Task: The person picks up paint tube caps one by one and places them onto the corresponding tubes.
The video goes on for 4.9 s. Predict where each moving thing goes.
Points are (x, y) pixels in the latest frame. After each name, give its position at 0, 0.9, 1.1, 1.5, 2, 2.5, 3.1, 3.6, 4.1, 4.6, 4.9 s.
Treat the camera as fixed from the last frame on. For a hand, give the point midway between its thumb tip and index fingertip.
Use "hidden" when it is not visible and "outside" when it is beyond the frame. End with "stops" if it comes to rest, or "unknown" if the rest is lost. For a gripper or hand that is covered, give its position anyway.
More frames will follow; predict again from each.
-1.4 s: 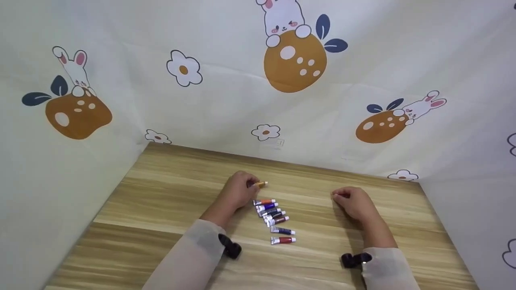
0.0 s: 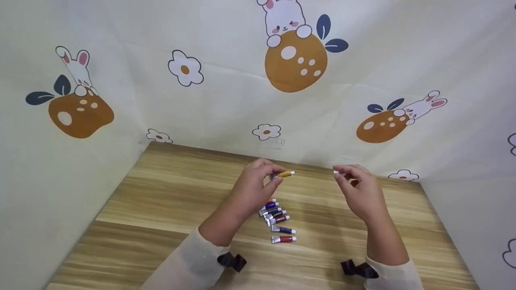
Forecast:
yellow paint tube: (284, 174) (297, 184) (299, 186) (303, 194) (304, 196) (304, 196) (306, 198) (306, 198) (301, 190) (302, 192) (304, 195)
small white tube cap: (336, 172) (332, 179) (332, 182) (328, 190) (321, 195) (320, 196) (319, 197) (320, 198) (313, 189) (315, 191) (317, 194)
left hand: (281, 178) (294, 187) (295, 190) (299, 197) (303, 199) (302, 200) (303, 201) (303, 202) (297, 193) (299, 195) (301, 199)
right hand: (331, 174) (327, 181) (326, 184) (324, 192) (317, 198) (316, 198) (316, 201) (321, 199) (322, 192) (312, 196) (313, 198)

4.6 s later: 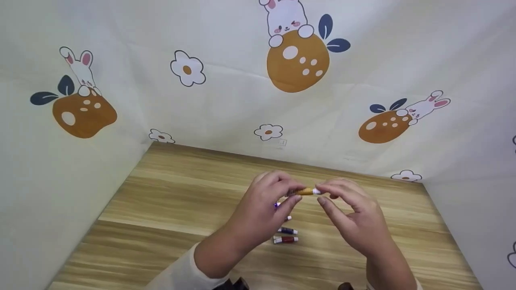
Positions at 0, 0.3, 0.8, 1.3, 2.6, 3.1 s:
yellow paint tube: (304, 192) (306, 195) (307, 198) (304, 192) (277, 187) (270, 196)
small white tube cap: (317, 191) (319, 194) (319, 198) (315, 191) (285, 186) (277, 196)
left hand: (301, 196) (302, 200) (304, 202) (301, 196) (271, 191) (264, 198)
right hand: (314, 196) (315, 198) (318, 201) (315, 195) (312, 185) (311, 185)

